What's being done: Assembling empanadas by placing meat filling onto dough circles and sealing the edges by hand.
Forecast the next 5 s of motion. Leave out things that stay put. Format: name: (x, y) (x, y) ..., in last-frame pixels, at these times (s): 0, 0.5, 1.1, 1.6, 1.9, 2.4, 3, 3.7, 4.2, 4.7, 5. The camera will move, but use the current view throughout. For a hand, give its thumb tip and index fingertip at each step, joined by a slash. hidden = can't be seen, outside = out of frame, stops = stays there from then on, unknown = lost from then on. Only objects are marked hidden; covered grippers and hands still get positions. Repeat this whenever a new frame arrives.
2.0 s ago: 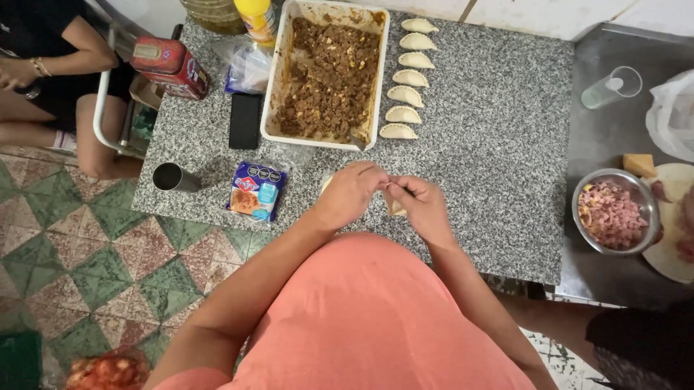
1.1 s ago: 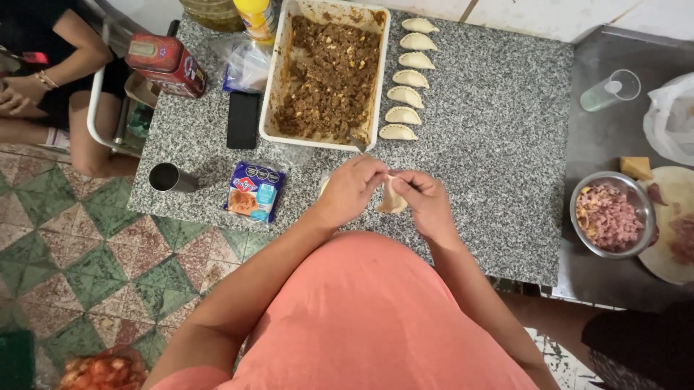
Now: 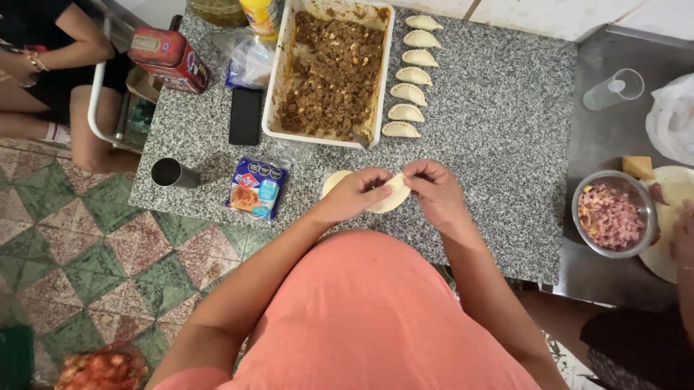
crimped empanada: (391, 195) (386, 195) (381, 194) (381, 192) (382, 198) (377, 195) (382, 186) (387, 180) (383, 174) (384, 169) (381, 162)
left hand: (394, 187)/(394, 183) (393, 180)/(391, 178) (389, 171)/(392, 173) (382, 168)/(387, 170) (384, 174)/(388, 178) (377, 169)/(383, 170) (391, 199)/(385, 172) (393, 205)/(387, 166) (392, 196)/(381, 159) (395, 189)/(378, 155) (390, 181)/(375, 151)
right hand: (404, 179)/(407, 172) (397, 185)/(401, 178) (391, 185)/(396, 179) (396, 182)/(398, 175) (392, 190)/(400, 188) (387, 190)/(394, 187) (388, 190)/(396, 188) (393, 188)/(403, 184) (389, 186)/(398, 182) (394, 185)/(403, 181) (394, 178)/(400, 175)

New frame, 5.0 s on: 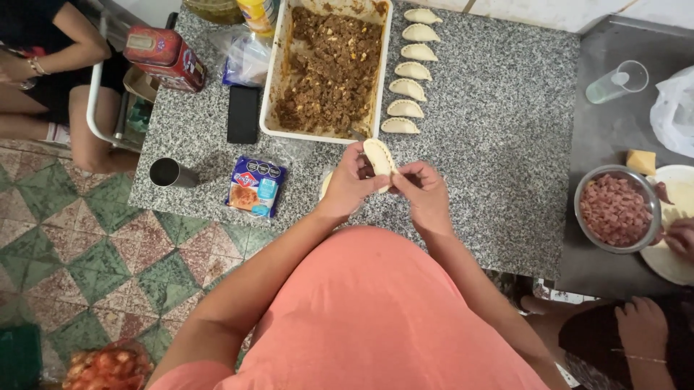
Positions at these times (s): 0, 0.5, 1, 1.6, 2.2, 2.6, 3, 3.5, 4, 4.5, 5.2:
crimped empanada: (380, 160) (378, 156) (375, 155) (364, 153) (372, 162) (380, 174) (407, 157) (392, 144) stops
left hand: (389, 179)/(373, 148) (388, 179)/(370, 145) (386, 180)/(366, 142) (376, 176)/(355, 142) (367, 164)/(362, 152) (377, 175)/(370, 165) (347, 177)/(344, 166) (327, 189)/(326, 180) (343, 214)/(353, 194) (346, 212)/(345, 208) (350, 204)/(348, 192)
right hand: (393, 176)/(399, 173) (392, 173)/(400, 171) (387, 176)/(397, 168) (377, 185)/(386, 172) (388, 178)/(402, 171) (389, 185)/(394, 168) (415, 163)/(416, 156) (394, 149)/(399, 134) (396, 173)/(399, 152) (399, 230)/(399, 211) (362, 226)/(356, 204)

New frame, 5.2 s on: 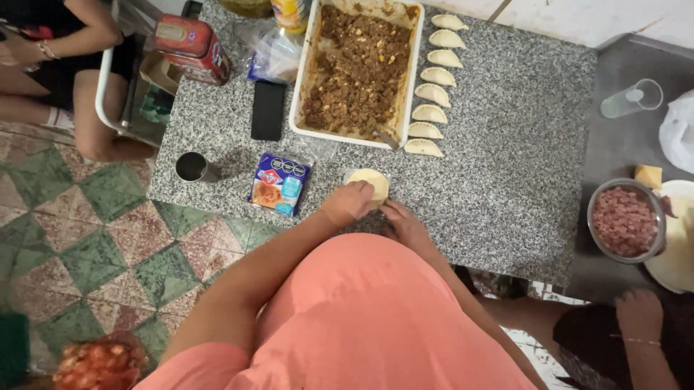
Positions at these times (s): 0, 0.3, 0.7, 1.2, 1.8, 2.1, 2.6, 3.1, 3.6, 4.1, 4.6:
round dough disc: (369, 186) (367, 187) (331, 159) (350, 181) (436, 201) (460, 226) (435, 201) (377, 157) (417, 159) (432, 200) (414, 184)
clear plastic separator film: hidden hidden hidden hidden hidden (481, 205) (447, 179) (379, 151) (244, 52) (271, 48) (271, 54)
left hand: (372, 204)/(370, 192) (367, 193)/(364, 189) (333, 161)/(332, 162) (353, 177)/(351, 166) (415, 187)/(418, 181) (439, 209)/(441, 193) (411, 181)/(411, 184) (381, 167)/(385, 164) (223, 58)/(227, 59) (290, 91)/(283, 58) (276, 104)/(282, 72)
right hand: (385, 227)/(381, 204) (383, 231)/(378, 204) (383, 231)/(377, 202) (372, 183)/(379, 177) (412, 222)/(416, 210) (453, 213)/(459, 200) (447, 190)/(454, 174) (397, 161)/(393, 151) (445, 181)/(447, 163) (454, 225)/(466, 205) (444, 209)/(447, 192)

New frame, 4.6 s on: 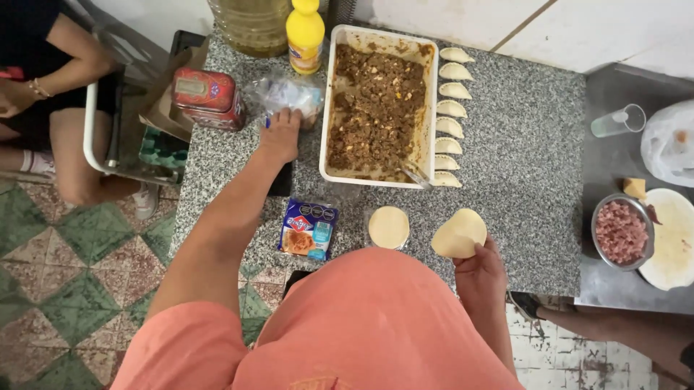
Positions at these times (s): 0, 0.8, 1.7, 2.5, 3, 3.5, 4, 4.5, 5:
round dough disc: (460, 234) (383, 190) (312, 199) (310, 205) (311, 205) (314, 202) (316, 203) (316, 200) (312, 196)
metal spoon: (413, 173) hidden hidden (361, 159) (359, 158) (365, 163) (372, 169) (385, 173) (369, 172)
left hand: (292, 144)/(296, 112) (368, 167)/(397, 166) (289, 185)/(314, 172) (288, 191)/(314, 180) (289, 189)/(315, 179) (293, 185)/(319, 177) (296, 187)/(321, 177) (297, 183)/(320, 176) (292, 183)/(314, 173)
right hand: (478, 248)/(479, 230) (403, 189)/(402, 164) (382, 160)/(375, 154) (375, 160)/(357, 154) (381, 167)/(369, 161) (391, 163)/(380, 157) (384, 168)/(370, 162) (393, 171)/(383, 169) (377, 175)/(369, 176)

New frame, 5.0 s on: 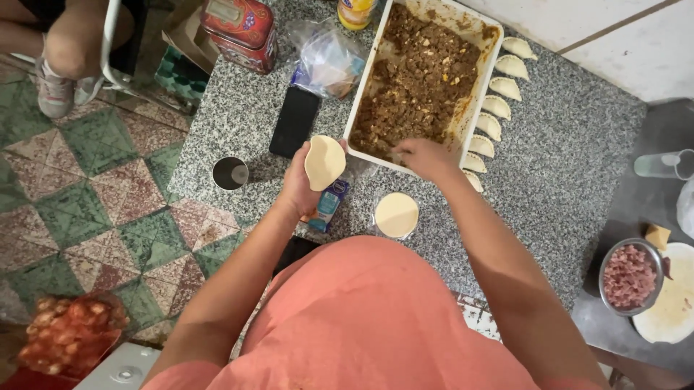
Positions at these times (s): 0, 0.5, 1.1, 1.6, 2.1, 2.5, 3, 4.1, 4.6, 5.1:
round dough disc: (325, 163) (326, 160) (371, 124) (363, 117) (346, 128) (318, 153) (311, 153) (346, 131) (349, 125) (353, 128)
metal spoon: (393, 153) (378, 147) (374, 128) (381, 136) (410, 116) (374, 131) (377, 146) (359, 135) (358, 142) (369, 148)
left hand: (308, 143)/(333, 139) (308, 139)/(329, 140) (349, 103)/(370, 98) (338, 93)/(369, 86) (325, 103)/(355, 100) (294, 130)/(326, 125) (287, 133)/(316, 127) (323, 107)/(350, 100) (324, 102)/(355, 91) (329, 104)/(359, 94)
right hand: (400, 158)/(390, 156) (395, 152)/(384, 148) (381, 168)/(379, 136) (396, 175)/(389, 148) (425, 155)/(419, 134) (393, 146)/(382, 137) (397, 152)/(381, 146) (382, 176)/(373, 149) (376, 183)/(369, 157) (388, 174)/(379, 150)

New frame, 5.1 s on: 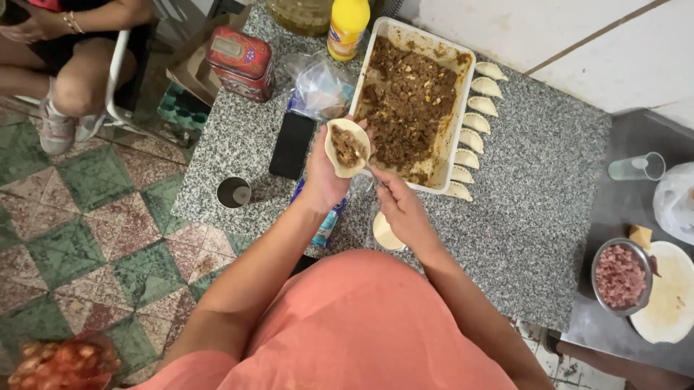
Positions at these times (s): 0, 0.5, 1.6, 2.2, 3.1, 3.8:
round dough disc: (347, 147) (348, 149) (327, 160) (323, 170) (397, 197) (495, 244)
metal spoon: (363, 163) (369, 145) (409, 144) (360, 167) (373, 174) (373, 174)
left hand: (324, 126)/(350, 117) (328, 124)/(357, 117) (303, 138)/(331, 131) (300, 146)/(331, 139) (380, 180)/(388, 179) (493, 241)/(500, 229)
right hand: (382, 186)/(372, 164) (391, 177)/(380, 156) (429, 168)/(423, 152) (357, 176)/(370, 170) (421, 200)/(418, 204) (484, 244)/(490, 235)

